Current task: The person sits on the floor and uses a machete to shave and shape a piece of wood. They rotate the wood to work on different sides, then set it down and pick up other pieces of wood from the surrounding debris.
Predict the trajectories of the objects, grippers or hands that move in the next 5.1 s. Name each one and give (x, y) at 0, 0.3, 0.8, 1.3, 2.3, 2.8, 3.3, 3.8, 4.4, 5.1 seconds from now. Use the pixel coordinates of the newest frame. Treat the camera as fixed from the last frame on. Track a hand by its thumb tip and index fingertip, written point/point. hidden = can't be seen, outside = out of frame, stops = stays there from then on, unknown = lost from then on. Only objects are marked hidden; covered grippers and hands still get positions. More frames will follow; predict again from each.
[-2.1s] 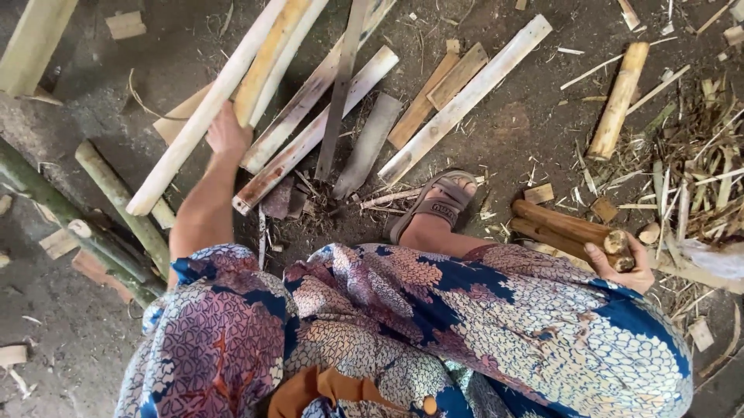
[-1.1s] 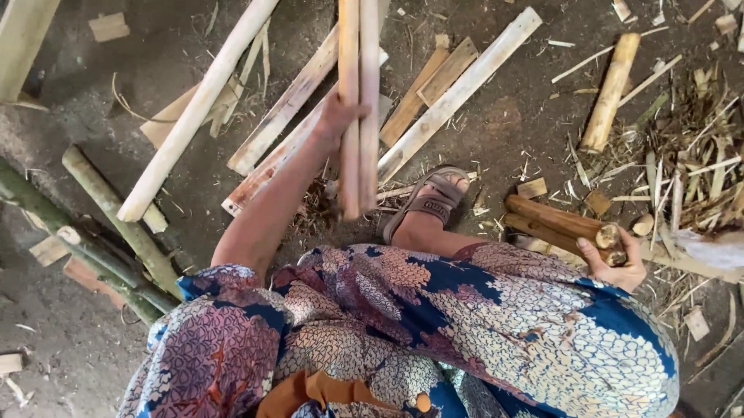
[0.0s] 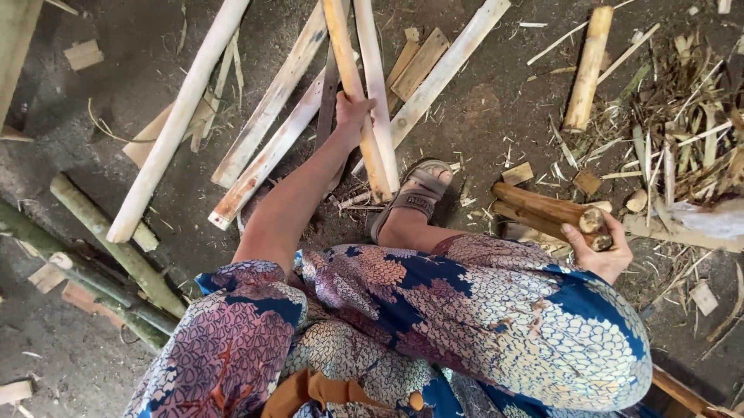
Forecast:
pair of long peeled wooden poles: (362, 75) (363, 80) (364, 77) (364, 74) (352, 88) (348, 91) (346, 76) (525, 52) (601, 96) (661, 134)
pair of short brown sticks: (549, 214) (548, 214) (549, 208) (556, 205) (556, 212) (559, 210) (567, 212) (568, 209) (570, 208) (569, 196)
left hand: (374, 102)/(356, 98) (378, 104)/(360, 99) (387, 80)/(345, 68) (384, 78)/(337, 47) (369, 90)/(336, 65) (365, 94)/(334, 57) (369, 94)/(327, 50) (568, 40)/outside (629, 116)/(617, 46) (660, 174)/(669, 129)
right hand: (568, 225)/(599, 212) (568, 225)/(601, 213) (566, 224)/(596, 211) (567, 220)/(597, 205) (559, 223)/(596, 209) (560, 222)/(595, 207) (562, 221)/(598, 206) (571, 219)/(599, 203) (565, 211)/(597, 192) (559, 193)/(591, 174)

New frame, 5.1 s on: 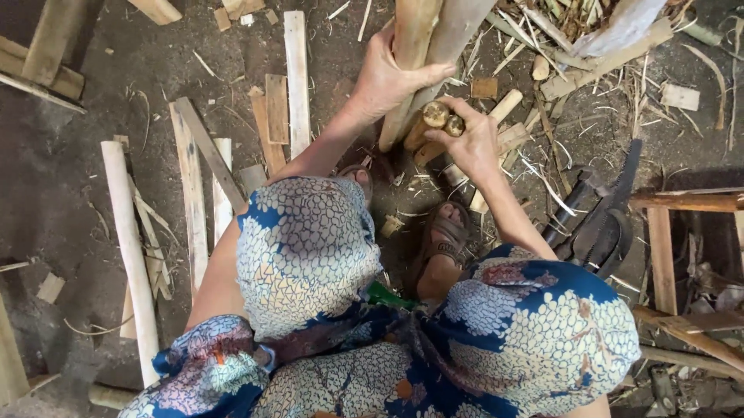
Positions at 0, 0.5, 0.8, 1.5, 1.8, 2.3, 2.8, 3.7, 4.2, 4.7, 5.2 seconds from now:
pair of long peeled wooden poles: (428, 41) (421, 37) (423, 37) (424, 32) (426, 31) (423, 31) (414, 35) (421, 14) outside (388, 5) (380, 12)
pair of short brown sticks: (432, 130) (425, 127) (423, 131) (421, 133) (421, 132) (422, 131) (427, 127) (369, 144) (341, 157) (325, 153) (325, 153)
long-handled hooked machete: (616, 250) (616, 250) (616, 250) (616, 250) (616, 250) (616, 250) (616, 250) (616, 250) (616, 250) (585, 312) (569, 319)
left hand: (452, 71)/(435, 30) (446, 61)/(417, 24) (447, 64)/(420, 25) (446, 65)/(431, 29) (447, 65)/(432, 27) (446, 64)/(428, 28) (440, 60)/(400, 22) (449, 30)/(408, 2) (450, 15)/(433, 20) (421, 20)/outside (418, 29)/outside
right hand: (425, 134)/(432, 101) (416, 133)/(435, 95) (415, 134)/(440, 86) (413, 132)/(440, 84) (414, 133)/(441, 84) (414, 135)/(439, 86) (413, 139)/(441, 88) (410, 130)/(414, 122) (369, 172)/(380, 165) (570, 325)/(576, 333) (545, 326)/(556, 331)

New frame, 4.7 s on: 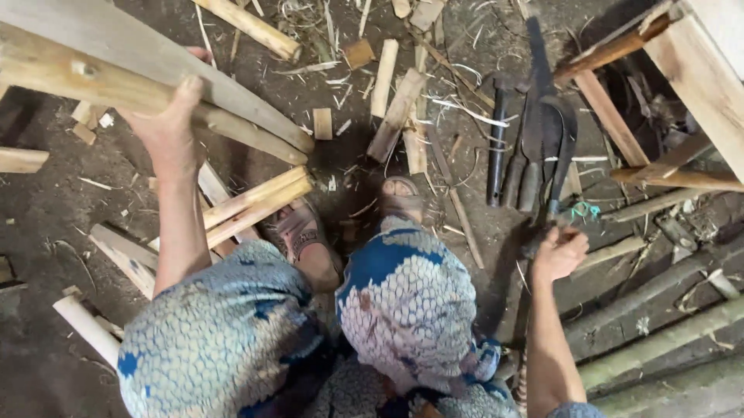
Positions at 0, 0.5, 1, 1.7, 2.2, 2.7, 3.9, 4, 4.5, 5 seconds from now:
pair of long peeled wooden poles: (157, 79) (153, 91) (160, 95) (167, 95) (176, 84) (132, 74) (155, 59) (150, 61) (129, 92) (132, 64)
short yellow peeled stick: (248, 23) (248, 23) (248, 23) (248, 23) (248, 23) (219, 10) (319, 101) stops
long-handled hooked machete: (549, 221) (548, 228) (502, 217) (496, 172) hidden hidden (480, 195) stops
dark hand saw: (539, 87) (539, 87) (539, 87) (539, 87) (539, 87) (539, 87) (539, 87) (539, 87) (539, 87) (549, 125)
left hand: (200, 72)/(158, 37) (200, 85)/(156, 52) (205, 86)/(177, 60) (213, 89)/(176, 62) (224, 90)/(162, 86) (223, 99)/(189, 87) (202, 49)/(160, 19) (199, 59)/(145, 34) (181, 87)/(137, 50) (199, 63)/(151, 19)
right hand: (556, 227)/(564, 231) (539, 235)/(552, 234) (495, 228)/(511, 231) (539, 191)/(547, 183) (451, 126)/(456, 115) (279, 64)/(274, 28) (384, 172)/(377, 154) (386, 164)/(380, 149) (310, 136)/(298, 122) (548, 204)/(568, 200)

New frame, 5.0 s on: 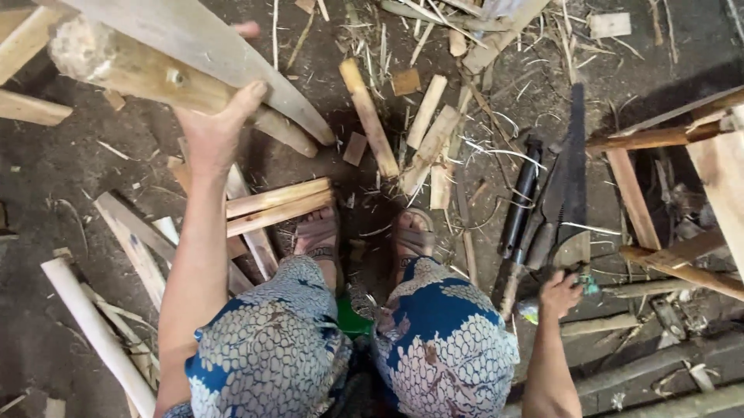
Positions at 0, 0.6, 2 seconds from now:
pair of long peeled wooden poles: (203, 72) (224, 74) (335, 51)
dark hand saw: (574, 192) (578, 191) (555, 183)
left hand: (266, 83)/(233, 34) (267, 78)/(207, 26) (366, 70)/(346, 17)
right hand: (559, 269)/(579, 270) (577, 271)/(603, 290) (538, 266)/(543, 253)

